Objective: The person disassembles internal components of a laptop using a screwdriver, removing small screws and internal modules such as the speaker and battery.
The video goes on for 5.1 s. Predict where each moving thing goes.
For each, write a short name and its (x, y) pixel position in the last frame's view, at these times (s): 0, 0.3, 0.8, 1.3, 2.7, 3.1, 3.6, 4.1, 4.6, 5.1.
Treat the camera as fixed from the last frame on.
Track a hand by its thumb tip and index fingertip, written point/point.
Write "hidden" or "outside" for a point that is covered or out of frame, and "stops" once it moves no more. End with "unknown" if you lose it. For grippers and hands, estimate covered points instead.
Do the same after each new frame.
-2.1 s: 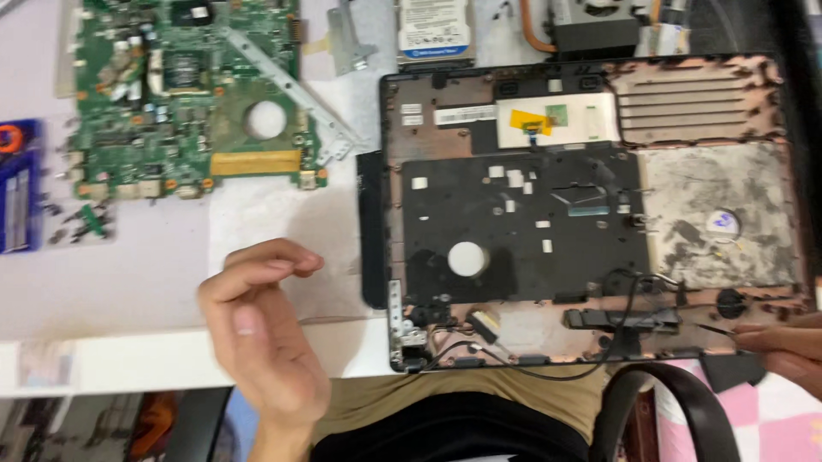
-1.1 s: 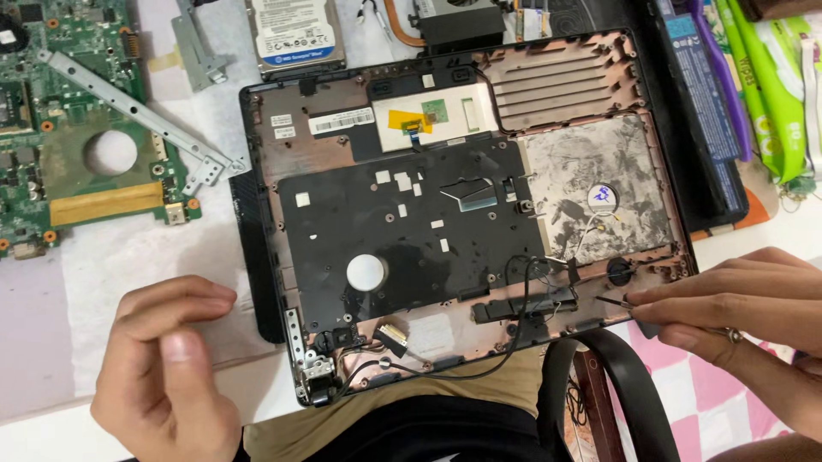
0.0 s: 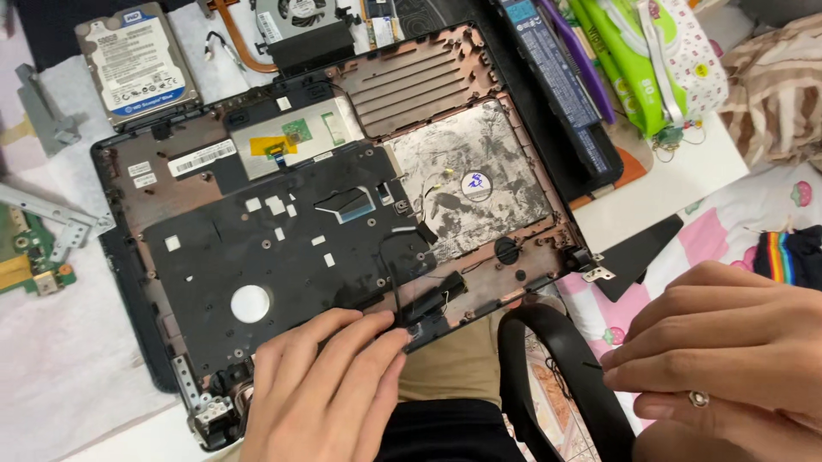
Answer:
small silver precision screwdriver: (649, 385) (639, 381) (641, 379) (638, 378) (374, 327) (268, 368) (277, 394) (289, 397) (364, 388) (441, 385)
long black speaker module: (421, 305) (417, 312) (423, 312) (429, 326) (260, 396) (240, 382) (233, 369) (237, 350) (255, 380) (282, 357)
left hand: (401, 370)/(406, 337) (373, 357)/(379, 333) (408, 346)/(399, 327) (404, 350)/(389, 333) outside/(176, 431) (97, 419)/(122, 407) (110, 395)/(116, 392) (90, 375)/(130, 307) (199, 395)/(248, 350) (257, 428)/(305, 387)
right hand: (644, 412)/(604, 389) (634, 409)/(597, 387) (629, 409)/(598, 386) (631, 405)/(590, 380) (383, 351)/(343, 317) (277, 406)/(238, 373) (248, 390)/(240, 410) (256, 389)/(249, 393) (331, 392)/(324, 393) (386, 386)/(355, 349)

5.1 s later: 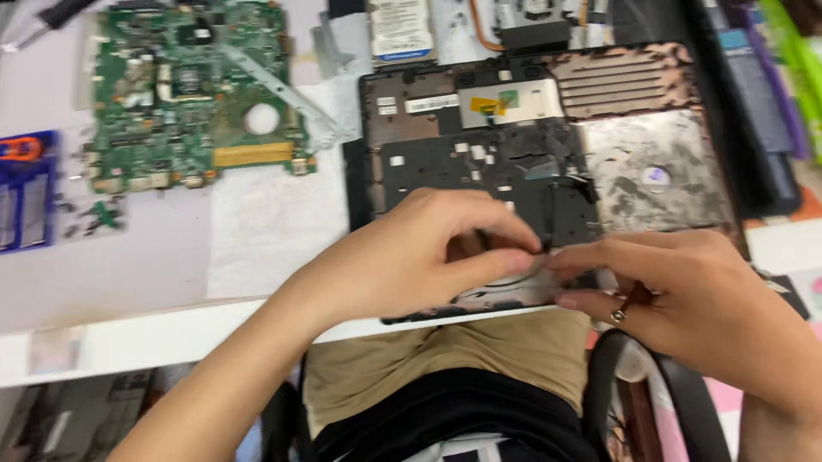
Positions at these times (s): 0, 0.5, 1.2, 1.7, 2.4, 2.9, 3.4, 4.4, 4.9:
small silver precision screwdriver: (624, 308) (669, 323) (614, 333) (584, 321) (588, 323) (586, 328) (587, 335) (587, 331) (588, 353)
long black speaker module: (488, 250) (496, 267) (506, 285) (490, 287) (488, 291) stops
left hand: (525, 260)/(539, 258) (539, 300)/(527, 309) (474, 328)/(463, 296) (455, 316)/(446, 287) (456, 312)/(448, 286) (453, 302)/(449, 284) (455, 298)/(447, 278) (452, 290)/(441, 301) (448, 296)/(437, 310)
right hand: (565, 300)/(544, 264) (610, 309)/(599, 275) (562, 307)/(548, 278) (543, 285)/(532, 273) (542, 294)/(526, 271) (538, 300)/(526, 273) (535, 306)/(529, 278) (535, 293)/(545, 292) (539, 310)/(545, 308)

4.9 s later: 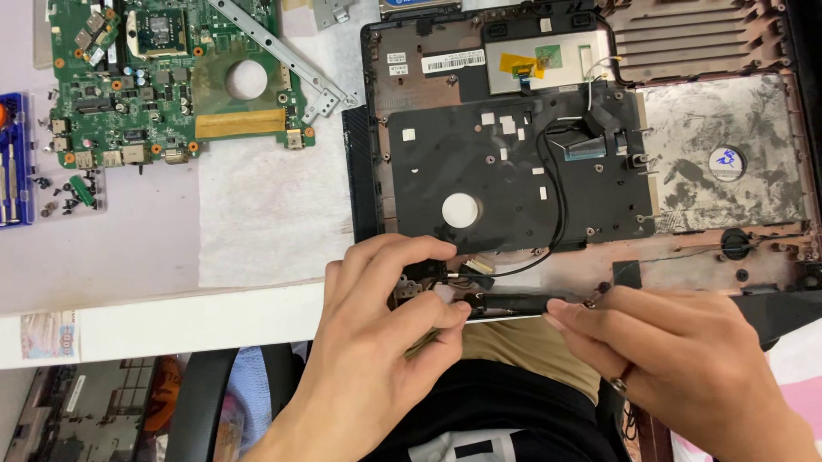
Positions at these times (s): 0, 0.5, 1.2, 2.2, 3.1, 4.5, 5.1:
small silver precision screwdriver: (620, 379) (618, 369) (610, 382) (608, 363) (595, 357) (651, 267) outside
left hand: (457, 307)/(443, 327) (456, 321)/(457, 288) (464, 331)/(457, 302) (453, 325)/(457, 314) (447, 325)/(463, 314) (275, 212)/(294, 199) (295, 92)/(318, 188)
right hand: (564, 320)/(572, 319) (562, 313)/(563, 297) (564, 332)/(560, 313) (549, 323)/(550, 305) (549, 306)/(539, 300) (634, 283)/(612, 261) outside

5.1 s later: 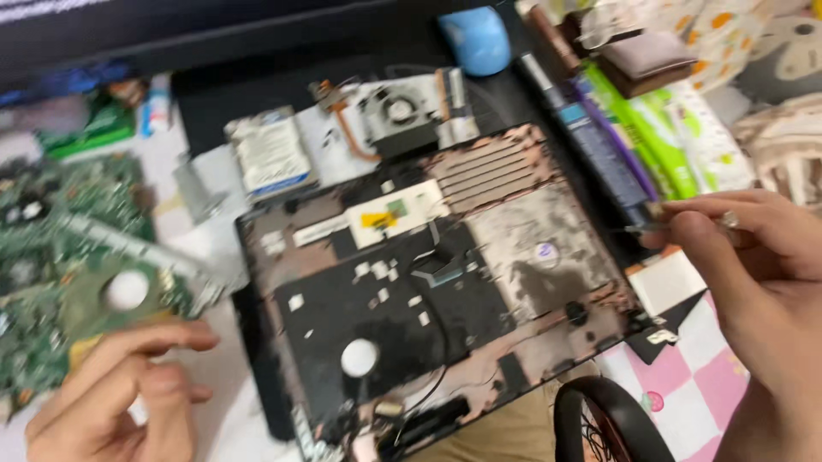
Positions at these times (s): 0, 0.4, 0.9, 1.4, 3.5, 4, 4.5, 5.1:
small silver precision screwdriver: (681, 225) (654, 219) (648, 206) (656, 207) (703, 265) (700, 285) (680, 304) (688, 286)
left hand: (166, 344)/(210, 402) (251, 276)/(262, 264) (185, 270)/(202, 286) (186, 260)/(209, 268) (196, 307)/(199, 296) (537, 291)/(521, 243) (581, 307)/(574, 203) (576, 314)/(583, 185)
right hand: (681, 216)/(673, 210) (652, 216)/(649, 219) (649, 202)/(645, 198) (631, 203)/(631, 192) (712, 257)/(707, 263) (704, 281)/(699, 284) (685, 321)/(699, 315) (696, 289)/(702, 284)

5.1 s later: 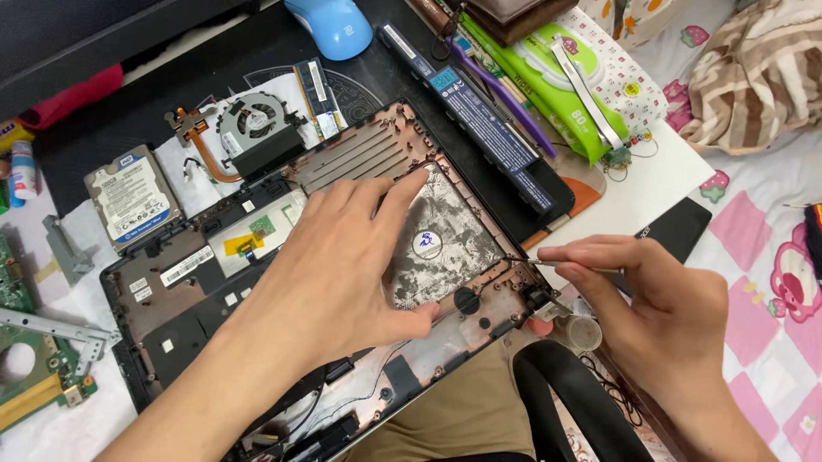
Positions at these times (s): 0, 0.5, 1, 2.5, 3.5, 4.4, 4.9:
small silver precision screwdriver: (559, 264) (555, 290) (569, 258) (566, 285) (561, 226) (538, 189) (536, 194)
left hand: (444, 317)/(422, 173) (447, 321)/(431, 166) (446, 320)/(440, 163) (440, 311)/(439, 178) (432, 305)/(411, 219) (433, 315)/(416, 233) (430, 300)/(414, 228)
right hand: (568, 266)/(572, 259) (560, 310)/(564, 295) (583, 259)/(586, 258) (572, 286)/(579, 288) (572, 229)/(576, 234) (545, 189)/(549, 195) (542, 190)/(549, 193)

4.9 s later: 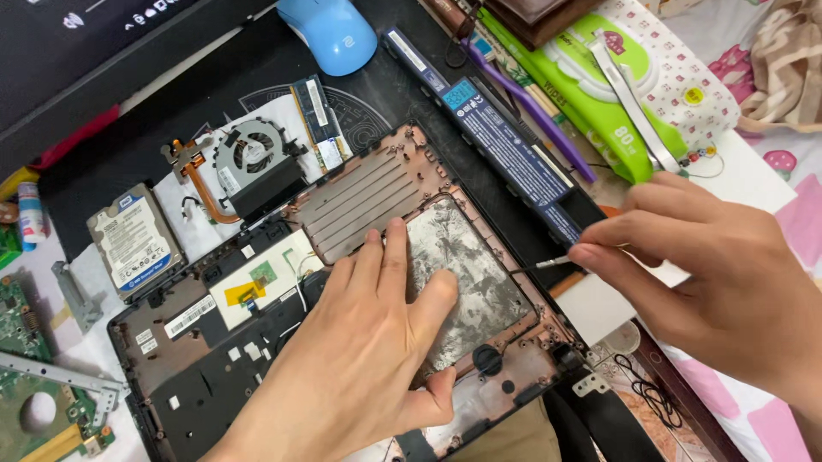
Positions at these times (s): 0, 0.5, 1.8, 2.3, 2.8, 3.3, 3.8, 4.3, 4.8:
small silver precision screwdriver: (572, 258) (584, 267) (565, 247) (515, 268) (548, 260) (514, 256) (551, 243) (521, 172) (217, 205)
left hand: (446, 373)/(425, 292) (450, 379)/(422, 296) (377, 435)/(373, 282) (190, 298)/(162, 265) (192, 331)/(179, 286) (168, 332)/(152, 282) (93, 367)/(74, 321) outside outside
right hand: (580, 255)/(588, 256) (605, 262)/(604, 277) (580, 244)/(571, 250) (530, 268)/(523, 267) (562, 256)/(553, 262) (529, 251)/(523, 257) (564, 237)/(556, 245) (522, 178)/(515, 176) (208, 219)/(217, 207)

